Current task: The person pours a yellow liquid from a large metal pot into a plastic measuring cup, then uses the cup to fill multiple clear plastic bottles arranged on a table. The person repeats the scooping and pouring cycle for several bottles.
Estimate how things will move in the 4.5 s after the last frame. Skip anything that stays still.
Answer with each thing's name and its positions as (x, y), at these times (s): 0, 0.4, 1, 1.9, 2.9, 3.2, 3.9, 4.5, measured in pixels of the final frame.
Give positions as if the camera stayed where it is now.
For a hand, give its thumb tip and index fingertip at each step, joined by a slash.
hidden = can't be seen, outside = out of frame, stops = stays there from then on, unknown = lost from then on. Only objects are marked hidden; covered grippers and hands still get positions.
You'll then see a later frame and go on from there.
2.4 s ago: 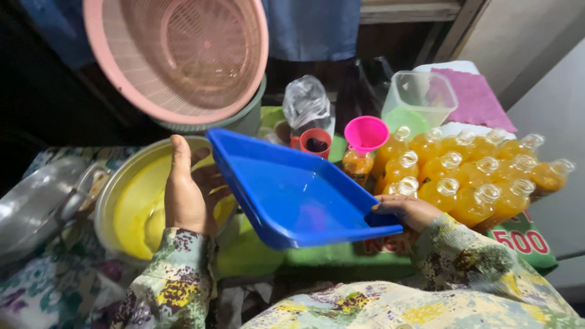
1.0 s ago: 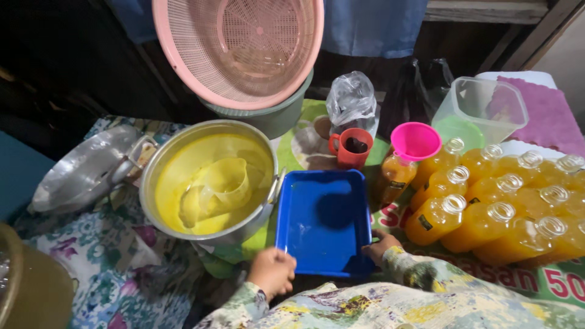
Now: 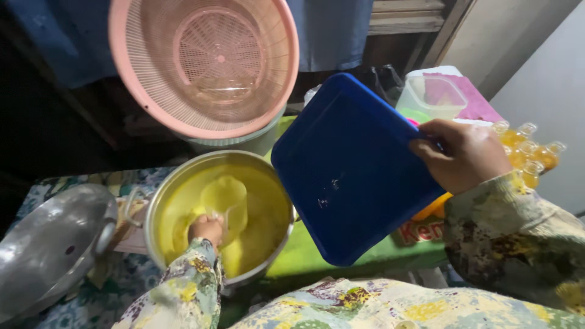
blue plastic tray: (352, 169) (317, 172) (360, 235) (330, 232) stops
pink funnel: (413, 122) (413, 122) (413, 122) (413, 122) (395, 179) (360, 224) (337, 254) (364, 240)
translucent measuring cup: (225, 205) (192, 194) (204, 223) (210, 227) stops
left hand: (222, 216)/(221, 221) (199, 214)/(197, 221) (203, 248)/(207, 244) (240, 220)/(218, 199) (368, 198)/(352, 193) (338, 233)/(331, 220) (318, 236)/(294, 217) (342, 229)/(333, 219)
right hand: (415, 145)/(419, 131) (387, 150)/(393, 143) (415, 212)/(424, 205) (387, 231)/(397, 221) (409, 176)/(407, 172) (373, 219)/(371, 206) (392, 227)/(383, 217) (376, 239)/(375, 232)

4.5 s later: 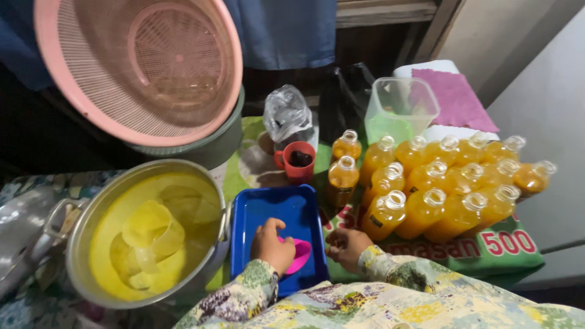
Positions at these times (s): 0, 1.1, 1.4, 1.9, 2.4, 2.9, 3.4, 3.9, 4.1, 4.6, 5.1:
blue plastic tray: (277, 239) (288, 234) (287, 224) (284, 213) (286, 228) (297, 229) (203, 203) (146, 226) (146, 225) (145, 226) (171, 233)
pink funnel: (295, 255) (284, 237) (284, 237) (284, 237) (302, 237) (308, 261) (199, 240) (160, 241) (180, 222) (168, 184) (185, 193)
red plastic mug: (298, 162) (302, 148) (307, 149) (318, 172) (323, 165) (328, 131) (304, 119) (263, 168) (274, 174) (302, 212) (313, 211)
left hand: (289, 239)/(281, 228) (296, 276)/(301, 284) (290, 259)/(292, 264) (280, 251)/(278, 257) (284, 274)/(284, 276) (280, 291)/(275, 286) (195, 274)/(192, 265) (148, 274)/(149, 274) (141, 269)/(140, 271) (151, 269)/(142, 273) (128, 227)/(51, 209)
right hand: (325, 250)/(326, 243) (310, 166)/(307, 156) (319, 174)/(316, 161) (333, 195)/(330, 185) (344, 190)/(341, 175) (351, 146)/(346, 139) (328, 128)/(322, 122) (292, 172)/(287, 167) (299, 180)/(295, 175) (315, 224)/(312, 217) (321, 231)/(320, 226)

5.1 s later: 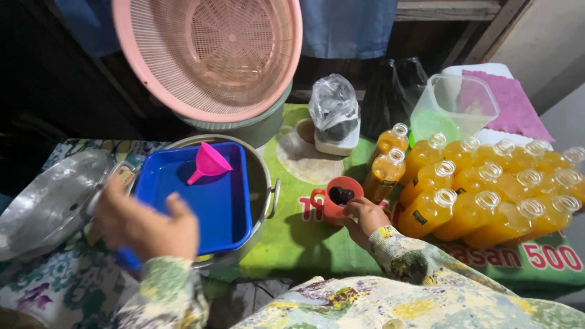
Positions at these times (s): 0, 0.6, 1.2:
red plastic mug: (341, 200) (395, 187) (395, 187)
left hand: (170, 195)/(108, 170) (357, 201)/(350, 161) (391, 207)/(381, 160)
right hand: (346, 221)/(345, 216) (382, 202)/(383, 183) (445, 207)/(460, 158)

